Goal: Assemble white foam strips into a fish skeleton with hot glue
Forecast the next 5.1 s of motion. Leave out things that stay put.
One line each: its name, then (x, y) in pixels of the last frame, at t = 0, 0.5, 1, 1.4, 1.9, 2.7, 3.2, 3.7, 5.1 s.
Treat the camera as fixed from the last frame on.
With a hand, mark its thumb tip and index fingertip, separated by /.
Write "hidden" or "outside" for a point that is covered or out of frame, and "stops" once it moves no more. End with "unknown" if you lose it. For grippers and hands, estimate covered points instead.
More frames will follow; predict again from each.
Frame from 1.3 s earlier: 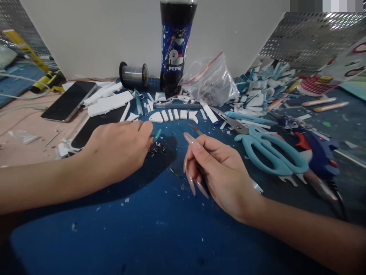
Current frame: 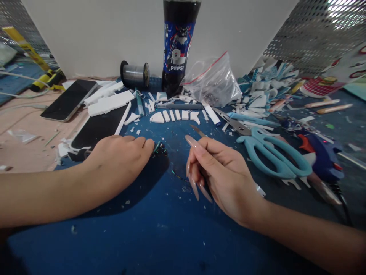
left hand: (135, 151)/(140, 157) (136, 144)/(134, 150) (134, 143)/(133, 147) (132, 150)/(140, 155) (151, 142)/(136, 152) (171, 149)/(161, 162) (173, 148)/(162, 161) (172, 148)/(161, 162) (172, 149)/(163, 165)

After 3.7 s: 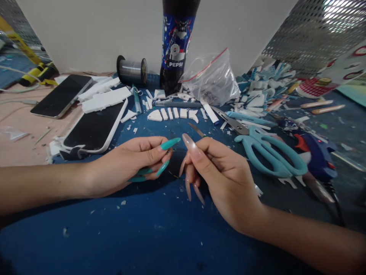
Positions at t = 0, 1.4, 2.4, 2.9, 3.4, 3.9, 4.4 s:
clear fishing line strung with small beads: (175, 175) (174, 174) (176, 165) (175, 152) (176, 153) (175, 155) (173, 160)
left hand: (171, 147)/(159, 162) (170, 148)/(161, 164) (177, 145)/(162, 166) (174, 143)/(160, 163) (178, 144)/(161, 165) (176, 144)/(161, 166) (175, 142)/(159, 165)
right hand: (187, 143)/(191, 171) (184, 144)/(188, 169) (175, 146)/(177, 170) (192, 142)/(188, 167) (186, 143)/(184, 166) (183, 145)/(184, 169) (178, 150)/(180, 173)

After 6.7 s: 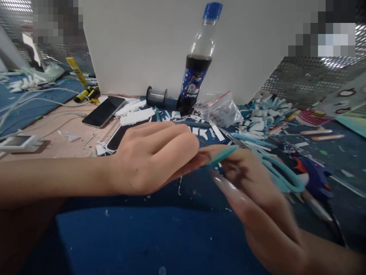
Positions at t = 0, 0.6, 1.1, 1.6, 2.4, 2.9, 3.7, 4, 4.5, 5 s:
clear fishing line strung with small beads: (182, 180) (195, 179) (196, 179) (195, 179) (196, 180) (196, 180) (196, 175) stops
left hand: (203, 153)/(179, 165) (178, 120)/(171, 128) (165, 147)/(153, 150) (179, 150)/(171, 151) (171, 151)/(168, 155) (182, 142)/(171, 151) (191, 155)/(180, 171) stops
right hand: (224, 253)/(211, 239) (212, 146)/(213, 169) (208, 151)/(211, 173) (205, 151)/(208, 172) (205, 152)/(208, 172) (207, 152)/(209, 172) (210, 167)/(206, 182) (209, 168)/(207, 186) (206, 166)/(204, 184) (207, 167)/(205, 184)

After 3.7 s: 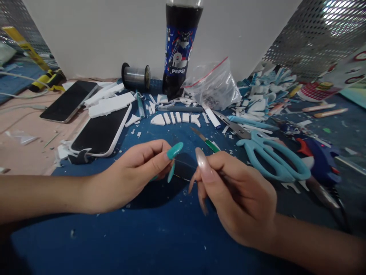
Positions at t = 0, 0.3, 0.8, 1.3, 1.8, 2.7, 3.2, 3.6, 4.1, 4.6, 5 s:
clear fishing line strung with small beads: (182, 177) (182, 178) (181, 177) (182, 177) (181, 177) (180, 177) (178, 175) (176, 168) (175, 165) (178, 176) (177, 177)
left hand: (176, 149)/(164, 170) (175, 151)/(164, 171) (174, 148)/(165, 170) (176, 151)/(162, 170) (175, 152)/(165, 166) (176, 153)/(164, 168) (177, 151)/(165, 170) (176, 149)/(162, 168) (181, 147)/(162, 168) (175, 145)/(161, 167) (170, 142)/(158, 166)
right hand: (200, 164)/(195, 185) (199, 166)/(197, 190) (195, 163)/(193, 187) (197, 164)/(194, 187) (197, 161)/(195, 186) (195, 161)/(194, 186) (190, 161)/(192, 184) (179, 154)/(186, 176) (176, 154)/(182, 176) (191, 145)/(192, 169) (193, 154)/(190, 175)

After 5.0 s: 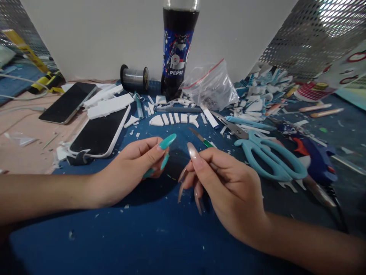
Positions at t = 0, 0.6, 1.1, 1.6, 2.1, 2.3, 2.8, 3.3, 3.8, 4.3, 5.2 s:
clear fishing line strung with small beads: (175, 176) (174, 177) (174, 177) (174, 177) (173, 178) (173, 178) (173, 177) (173, 164) (174, 174) (174, 174) (172, 170)
left hand: (168, 142)/(156, 166) (169, 143)/(159, 163) (168, 143)/(158, 162) (168, 145)/(159, 162) (168, 143)/(160, 162) (169, 143)/(160, 162) (169, 144)/(160, 160) (170, 144)/(161, 160) (169, 144)/(163, 162) (169, 144)/(159, 162) (175, 143)/(159, 163)
right hand: (191, 154)/(187, 175) (192, 153)/(186, 172) (191, 155)/(187, 176) (191, 152)/(187, 173) (191, 153)/(186, 173) (191, 153)/(187, 172) (188, 156)/(184, 175) (178, 153)/(181, 175) (192, 148)/(188, 169) (191, 151)/(188, 170) (184, 156)/(183, 178)

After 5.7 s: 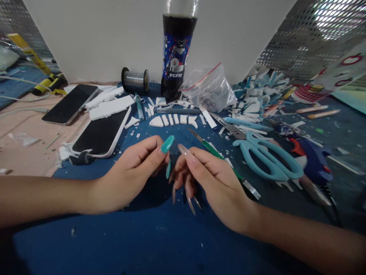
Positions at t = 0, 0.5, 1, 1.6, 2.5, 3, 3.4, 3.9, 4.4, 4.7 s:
clear fishing line strung with small beads: (173, 162) (170, 155) (173, 160) (171, 161) (192, 187) (192, 186) (192, 187) (192, 188) (193, 179) (187, 178)
left hand: (169, 144)/(162, 163) (156, 119)/(151, 142) (164, 143)/(157, 159) (161, 144)/(155, 157) (161, 142)/(154, 144) (159, 137)/(152, 138) (161, 147)/(158, 150) (163, 143)/(156, 150) (172, 149)/(162, 166) (171, 146)/(161, 163)
right hand: (182, 150)/(178, 174) (183, 150)/(187, 180) (203, 145)/(182, 172) (173, 173)/(180, 184) (187, 143)/(192, 165) (188, 142)/(193, 166) (187, 144)/(192, 165) (189, 143)/(194, 165) (195, 149)/(200, 177) (185, 155)/(193, 181)

